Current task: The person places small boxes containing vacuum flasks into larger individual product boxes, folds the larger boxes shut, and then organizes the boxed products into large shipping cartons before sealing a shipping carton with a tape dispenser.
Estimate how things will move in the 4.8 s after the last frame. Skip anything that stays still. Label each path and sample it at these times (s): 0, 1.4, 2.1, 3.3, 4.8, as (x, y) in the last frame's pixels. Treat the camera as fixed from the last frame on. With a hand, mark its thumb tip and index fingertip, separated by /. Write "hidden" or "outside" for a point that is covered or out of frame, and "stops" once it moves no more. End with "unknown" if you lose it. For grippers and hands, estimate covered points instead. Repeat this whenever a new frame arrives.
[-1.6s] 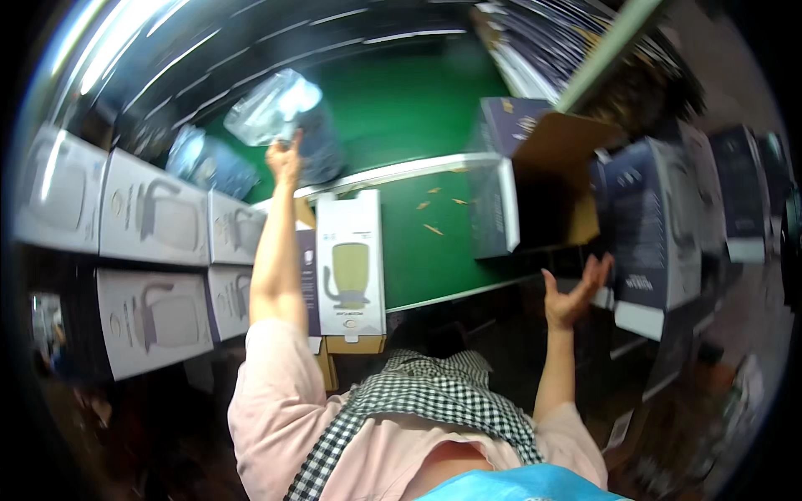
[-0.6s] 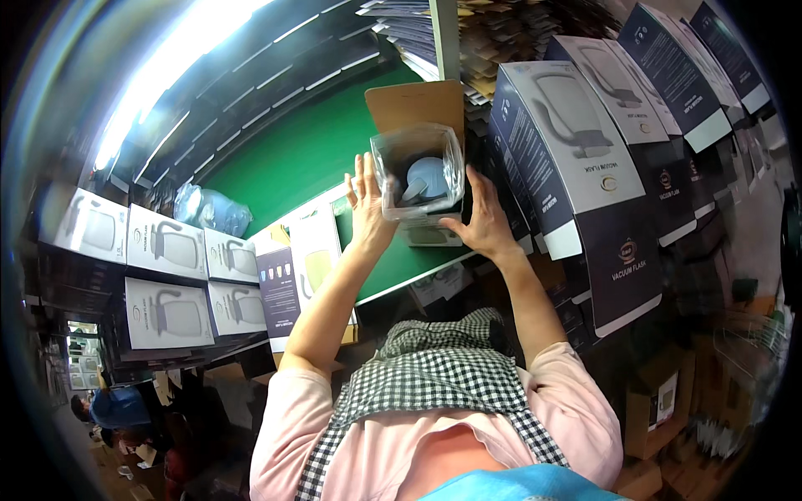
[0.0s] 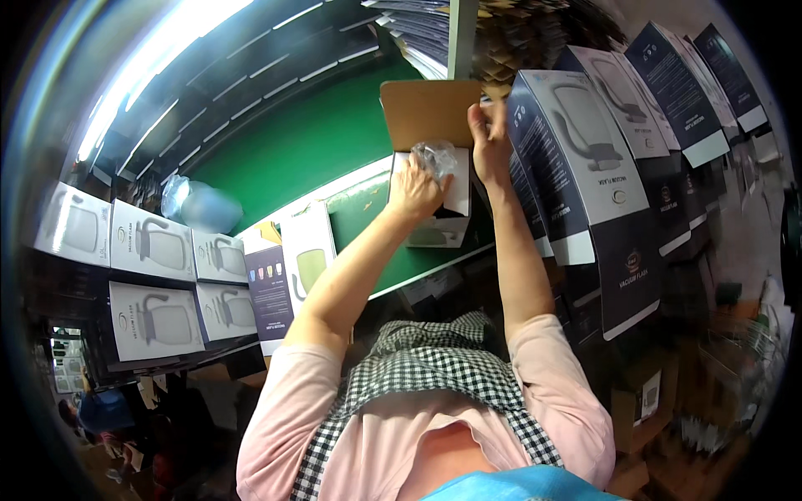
navy and white vacuum flask box: (432, 192) (427, 190) (428, 189) (432, 192) (449, 169)
navy and white vacuum flask box: (289, 272) (289, 272) (289, 272) (289, 272) (348, 247)
left hand: (452, 176)/(435, 163) (406, 221)/(403, 198) (412, 223)/(404, 196) (416, 185)/(406, 183) (286, 194)/(300, 196)
right hand: (468, 111)/(480, 102) (452, 220)/(454, 188) (458, 221)/(452, 186) (457, 198)/(481, 184) (275, 98)/(245, 116)

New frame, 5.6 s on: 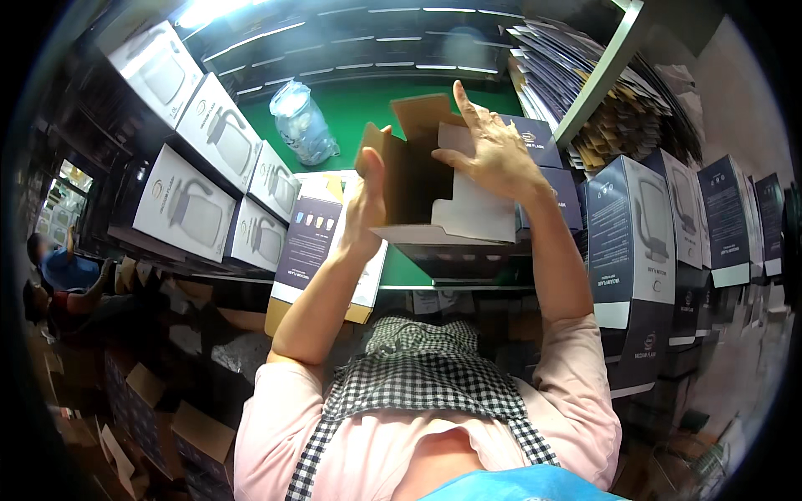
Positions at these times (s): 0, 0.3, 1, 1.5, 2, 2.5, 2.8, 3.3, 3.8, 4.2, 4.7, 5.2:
blue flask in plastic bag: (305, 125) (305, 125) (305, 125) (305, 125) (310, 127) (403, 145) (445, 168) (442, 200) hidden hidden hidden hidden
navy and white vacuum flask box: (445, 194) (407, 220) (422, 224) (390, 219) (476, 190) (490, 158) (437, 236) (441, 213) (441, 217) (446, 215) stops
left hand: (370, 152)/(394, 140) (349, 175)/(361, 160) (426, 209)/(417, 159) (298, 206)/(302, 183) (314, 128)/(301, 132) (330, 114)/(332, 72) (443, 183)/(418, 182) (444, 213)/(435, 176) (418, 201)/(428, 181) (421, 231)/(423, 207) (436, 229)/(433, 211) (432, 226)/(428, 204)
right hand: (436, 160)/(465, 84) (415, 224)/(424, 158) (477, 203)/(479, 202) (458, 208)/(475, 189) (454, 238)/(446, 225) (440, 249)/(434, 237) (435, 267)/(429, 254) (446, 209)/(461, 184) (483, 212)/(474, 200) (467, 242)/(470, 211) (465, 240)/(469, 213) (458, 250)/(462, 211)

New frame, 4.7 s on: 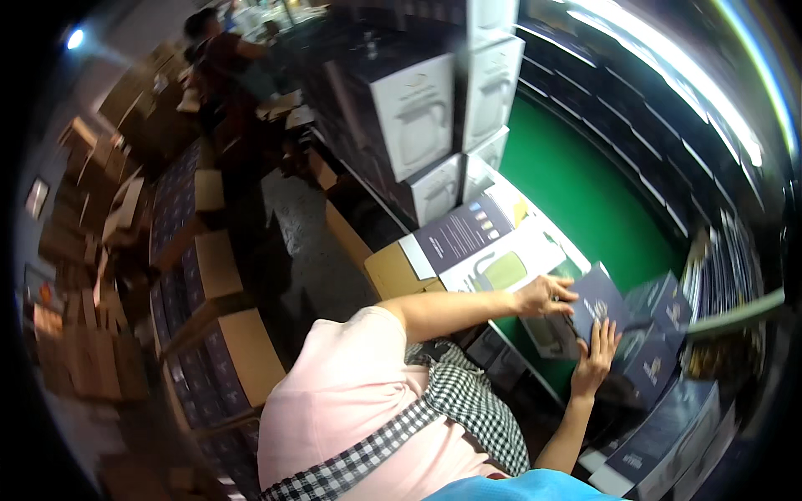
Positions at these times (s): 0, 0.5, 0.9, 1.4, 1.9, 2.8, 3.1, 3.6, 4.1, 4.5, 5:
navy and white vacuum flask box: (660, 303) (660, 303) (660, 303) (660, 303) (660, 303) (660, 303) (660, 303) (660, 303) (662, 279) (555, 383) (488, 471)
navy and white vacuum flask box: (644, 366) (644, 366) (644, 366) (644, 366) (644, 366) (644, 366) (644, 366) (644, 366) (637, 342) (515, 452) outside
navy and white vacuum flask box: (586, 311) (585, 307) (592, 312) (586, 311) (588, 309) (589, 314) (573, 402) (593, 391) (585, 384) (456, 485) outside
left hand: (567, 314)/(575, 297) (565, 308)/(575, 289) (563, 332)/(580, 325) (585, 282)/(584, 266) (585, 281)/(583, 270) (583, 287)/(577, 278) (558, 392)/(571, 351) (641, 246)/(635, 246) (658, 242)/(652, 257) (560, 311)/(555, 317) (500, 440)/(498, 441)
right hand: (580, 339)/(599, 321) (566, 342)/(596, 316) (564, 340)/(563, 341) (559, 332)/(571, 320) (558, 333)/(567, 328) (572, 332)/(607, 355) (547, 427)/(566, 435) (571, 427)/(569, 421) (568, 430)/(566, 416) outside/(461, 483) outside/(389, 499)

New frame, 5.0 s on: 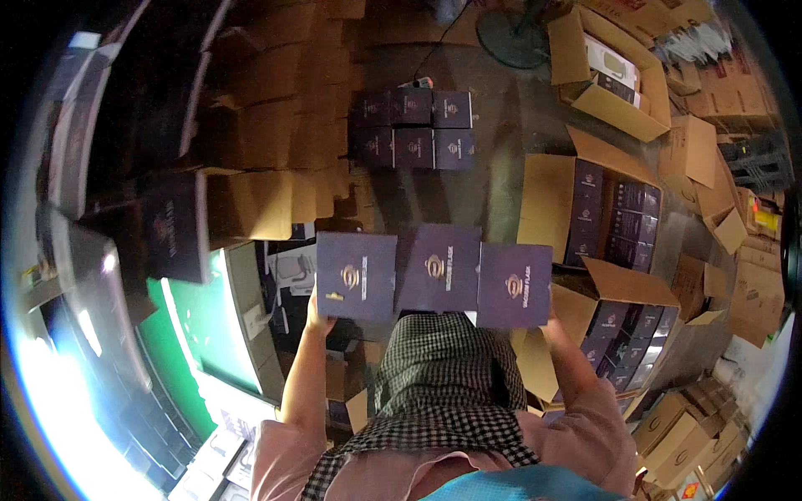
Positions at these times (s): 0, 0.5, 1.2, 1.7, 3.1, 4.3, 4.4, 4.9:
navy and white vacuum flask box: (356, 277) (379, 187) (362, 190) hidden hidden hidden hidden hidden
navy and white vacuum flask box: (439, 269) (424, 190) (401, 191) hidden hidden hidden hidden hidden
navy and white vacuum flask box: (515, 287) (470, 197) (453, 192) hidden hidden hidden hidden hidden
navy and white vacuum flask box: (234, 403) hidden hidden (246, 419) (181, 475) (145, 460) (146, 461) (181, 449)
left hand: (326, 284)/(334, 272) (347, 203)/(354, 199) (405, 273)/(388, 256) (275, 386)/(270, 403) (236, 492)/(235, 489) outside/(172, 490) outside/(173, 490) (168, 471)/(169, 456)
right hand: (539, 278)/(520, 274) (497, 198)/(485, 196) (457, 238)/(453, 243) (399, 257)/(400, 258) (115, 458)/(103, 453) (96, 452)/(97, 446) (101, 456)/(101, 449) (171, 444)/(141, 433)

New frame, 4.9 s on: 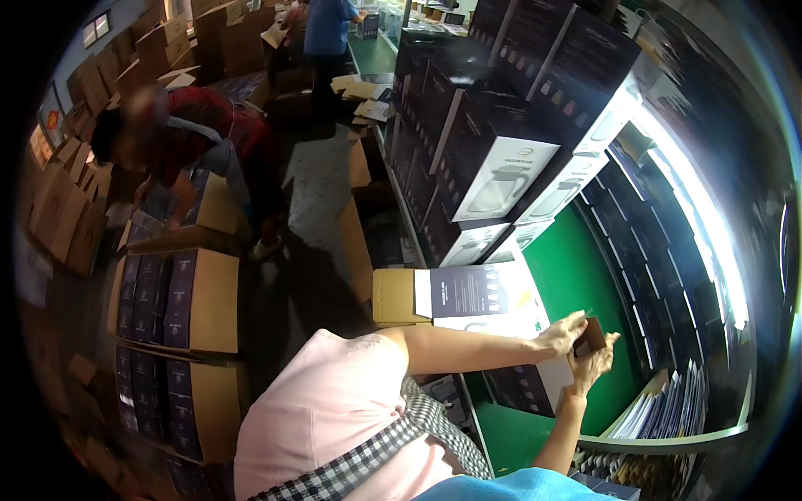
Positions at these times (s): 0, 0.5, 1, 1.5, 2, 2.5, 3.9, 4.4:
navy and white vacuum flask box: (551, 369) (539, 363) (527, 370) (598, 432) (607, 398) stops
navy and white vacuum flask box: (470, 304) (470, 304) (470, 304) (476, 320) (546, 306) (556, 384) (542, 379) (530, 370)
left hand: (582, 323)/(579, 311) (567, 366)/(583, 326) (565, 339)/(577, 325) (483, 368)/(496, 330) (523, 297)/(535, 294) (577, 332)/(578, 323) (562, 344)/(562, 341) (536, 342)/(546, 314)
right hand: (567, 345)/(605, 331) (584, 372)/(591, 367) (545, 400)/(541, 393) (574, 442)/(584, 438) (587, 392)/(593, 390) (645, 339)/(633, 316) (535, 366)/(543, 363) (524, 379)/(503, 366)

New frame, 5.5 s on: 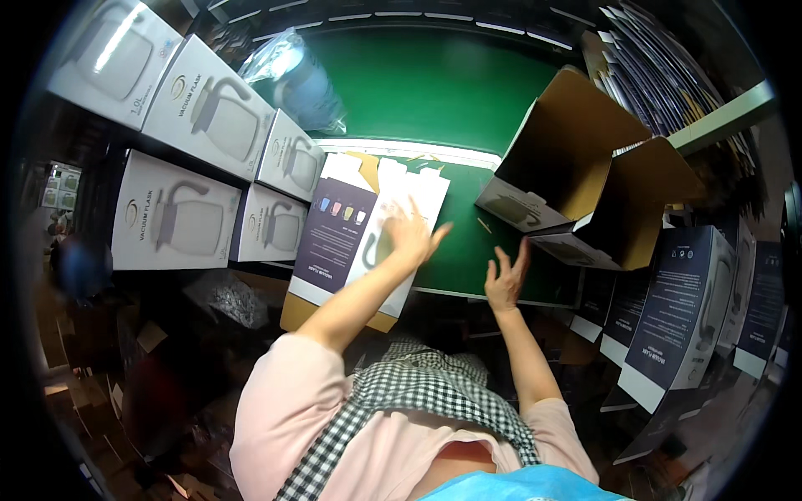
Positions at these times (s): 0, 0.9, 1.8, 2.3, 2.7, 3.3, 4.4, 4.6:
navy and white vacuum flask box: (363, 235) (307, 264) (480, 322) (375, 292) (366, 295) (386, 264) (590, 231) (592, 239)
left hand: (445, 224)/(408, 195) (233, 283)/(239, 268) (420, 423)/(378, 337) (327, 269)/(322, 240) (309, 277)/(312, 236) (367, 252)/(313, 211) (538, 237)/(531, 227) (488, 248)/(462, 222)
right hand: (493, 261)/(498, 246) (488, 204)/(478, 193) (547, 103)/(504, 90) (355, 272)/(383, 179) (354, 295)/(356, 256) (437, 253)/(434, 245) (563, 286)/(586, 281) (552, 298)/(569, 295)

